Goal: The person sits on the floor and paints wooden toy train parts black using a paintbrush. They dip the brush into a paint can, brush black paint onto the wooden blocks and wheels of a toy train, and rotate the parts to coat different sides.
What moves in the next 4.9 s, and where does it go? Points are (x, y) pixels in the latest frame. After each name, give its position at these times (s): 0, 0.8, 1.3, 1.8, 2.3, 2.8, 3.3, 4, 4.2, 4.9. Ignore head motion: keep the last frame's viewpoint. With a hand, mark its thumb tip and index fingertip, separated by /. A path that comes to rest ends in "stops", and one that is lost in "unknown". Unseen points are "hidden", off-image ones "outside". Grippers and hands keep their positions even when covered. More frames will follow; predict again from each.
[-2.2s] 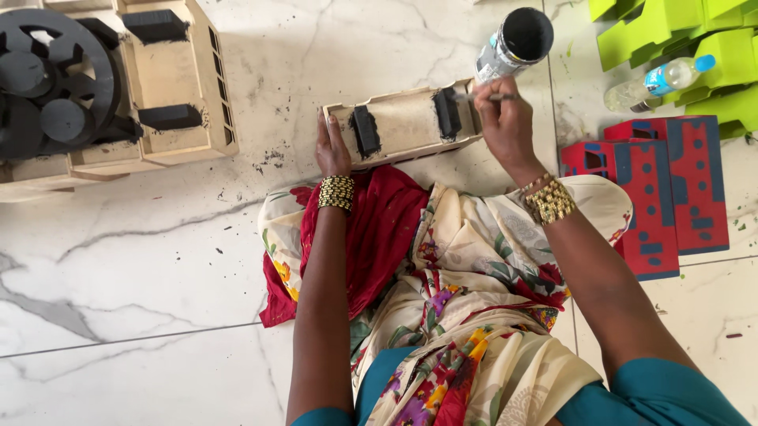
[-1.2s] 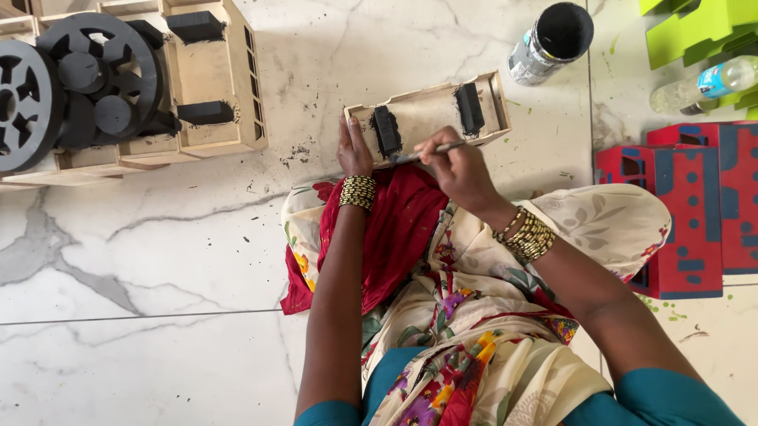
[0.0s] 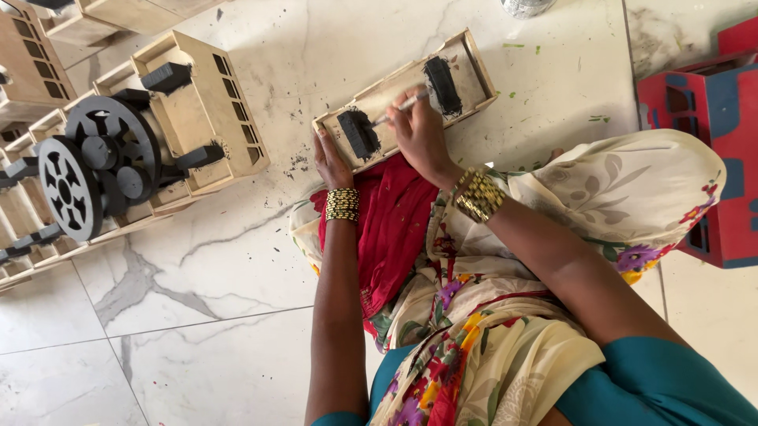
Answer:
paintbrush: (398, 110) (329, 151) (364, 163) (354, 168) (362, 169) (414, 83) (515, 90) (469, 101) (427, 94) (428, 90)
wooden toy train car with black blocks: (405, 104) (416, 94) (436, 84) (440, 81) (429, 88) (428, 86) (415, 89) (413, 89) (416, 88) (425, 81)
left hand: (320, 133)/(318, 121) (326, 142)/(352, 120) (334, 136)/(369, 109) (337, 134)/(364, 114) (332, 145)/(363, 118) (339, 126)/(354, 111) (329, 129)/(338, 115) (330, 104)/(331, 96) (333, 104)/(332, 96) (344, 102)/(340, 95)
right hand: (391, 103)/(398, 103) (325, 187)/(305, 169) (367, 183)/(358, 184) (364, 202)/(359, 196) (358, 204)/(349, 196) (433, 109)/(414, 111) (510, 94)/(519, 92) (467, 120)/(470, 114) (425, 136)/(429, 138) (418, 114)/(414, 111)

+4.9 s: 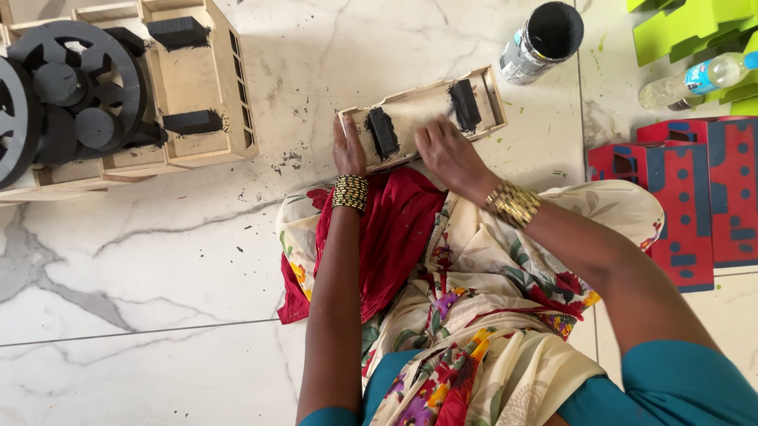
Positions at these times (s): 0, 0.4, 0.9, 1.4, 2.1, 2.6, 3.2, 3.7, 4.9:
paintbrush: (441, 121) (433, 121) (512, 118) (524, 108) (544, 89) (541, 82) (513, 100) (535, 96) (513, 134)
left hand: (347, 118)/(338, 113) (346, 118)/(336, 114) (342, 119)/(335, 113) (341, 118)/(333, 113) (335, 118)/(327, 113) (324, 123)/(324, 121) (302, 134)/(306, 132) (311, 128)/(308, 122) (343, 113)/(332, 109)
right hand: (427, 139)/(425, 136) (428, 135)/(423, 132) (510, 114)/(508, 119) (518, 104)/(526, 103) (542, 86)/(552, 83) (541, 77)/(552, 76) (509, 93)/(515, 95) (528, 89)/(538, 88) (512, 139)/(507, 145)

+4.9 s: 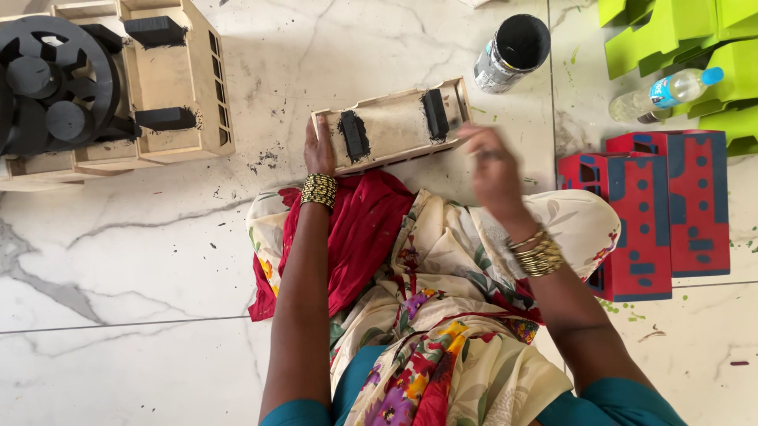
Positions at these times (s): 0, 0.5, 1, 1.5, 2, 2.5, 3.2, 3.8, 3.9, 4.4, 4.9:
paintbrush: (476, 142) (508, 135) (433, 149) (538, 127) (517, 119) (550, 87) (487, 103) (489, 94) (497, 93) (537, 96) (547, 101)
wooden toy train car with black blocks: (392, 125) (408, 125) (403, 124) (278, 73) (226, 64) (244, 87) (244, 87) (244, 87) (244, 87) (244, 87) (264, 106)
wooden toy train car with black blocks: hidden hidden hidden hidden hidden outside outside outside outside (426, 99) (425, 106)
left hand: (321, 116)/(312, 112) (325, 136)/(328, 134) (339, 131)/(345, 140) (231, 117)/(236, 122) (210, 126)/(224, 149) (225, 133)/(208, 169) outside (332, 29)/(326, 14) (353, 49)/(345, 38) (390, 156)/(389, 149) (214, 130)/(226, 161)
right hand: (476, 146)/(470, 152) (503, 134)/(517, 129) (428, 148)/(428, 150) (538, 123)/(551, 121) (517, 114)/(529, 114) (538, 80)/(553, 79) (487, 104)/(493, 101) (493, 90)/(499, 89) (501, 90)/(507, 89) (539, 91)/(553, 91) (551, 97)/(565, 96)

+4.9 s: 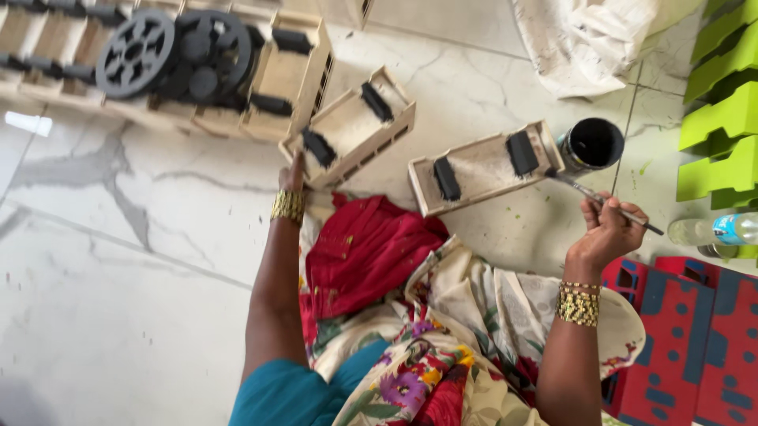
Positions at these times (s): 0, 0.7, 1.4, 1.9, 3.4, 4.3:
paintbrush: (605, 204) (597, 210) (614, 220) (614, 221) (522, 216) (464, 182)
wooden toy train car with black blocks: (349, 128) outside (390, 7) hidden hidden hidden
wooden toy train car with black blocks: (484, 168) (484, 168) (484, 168) (486, 172) (466, 196) (467, 198)
left hand: (303, 134)/(301, 162) (384, 3)/(375, 40) (370, 146)/(370, 156) (428, 179)/(421, 168) (422, 166)/(421, 152) (418, 164)/(426, 155)
right hand: (609, 201)/(625, 204) (602, 210)/(615, 210) (617, 213)/(631, 215) (623, 220)/(635, 227) (518, 215)/(529, 217) (461, 182)/(461, 183)

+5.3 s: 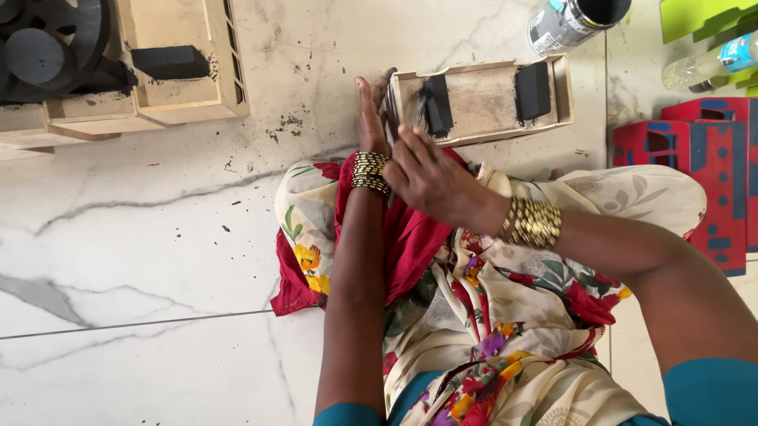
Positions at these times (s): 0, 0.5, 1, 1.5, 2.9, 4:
paintbrush: (412, 133) (409, 133) (421, 146) (528, 94) (484, 130) (493, 105)
wooden toy train car with black blocks: (481, 102) (482, 101) (481, 102) (467, 105) (450, 108) (451, 104)
left hand: (355, 80)/(389, 70) (351, 78)/(390, 69) (350, 81)/(389, 72) (377, 80)/(371, 74) (350, 86)/(353, 83) (352, 80)/(354, 80)
right hand: (401, 168)/(400, 165) (412, 159)/(393, 148) (419, 179)/(412, 169) (523, 95)/(543, 99) (482, 127)/(487, 130) (494, 105)/(495, 114)

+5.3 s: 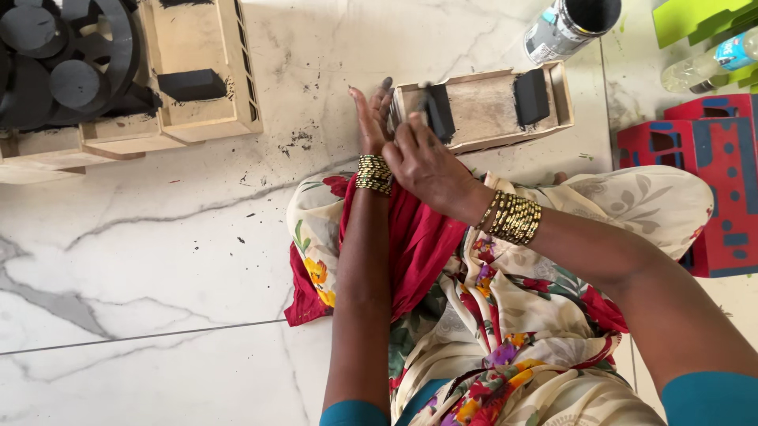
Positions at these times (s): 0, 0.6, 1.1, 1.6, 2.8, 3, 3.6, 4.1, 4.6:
paintbrush: (416, 118) (404, 147) (479, 169) (479, 174) (564, 121) (546, 126) (530, 120) (537, 124) (509, 125)
wooden toy train car with black blocks: (483, 108) (485, 108) (482, 111) (480, 112) (491, 110) (496, 110) (499, 112) (495, 110) (488, 105)
left hand: (346, 89)/(385, 76) (350, 90)/(387, 81) (407, 92)/(399, 80) (401, 93)/(396, 82) (430, 111)/(424, 81) (432, 113)/(431, 81) (429, 113)/(429, 82) (427, 108)/(423, 78) (410, 97)/(395, 71)
right hand: (404, 154)/(400, 148) (424, 192)/(413, 179) (481, 176)/(483, 175) (481, 182)/(483, 182) (559, 125)/(576, 125) (544, 130)/(555, 130) (531, 120)/(537, 122) (532, 127)/(543, 129) (508, 131)/(510, 135)

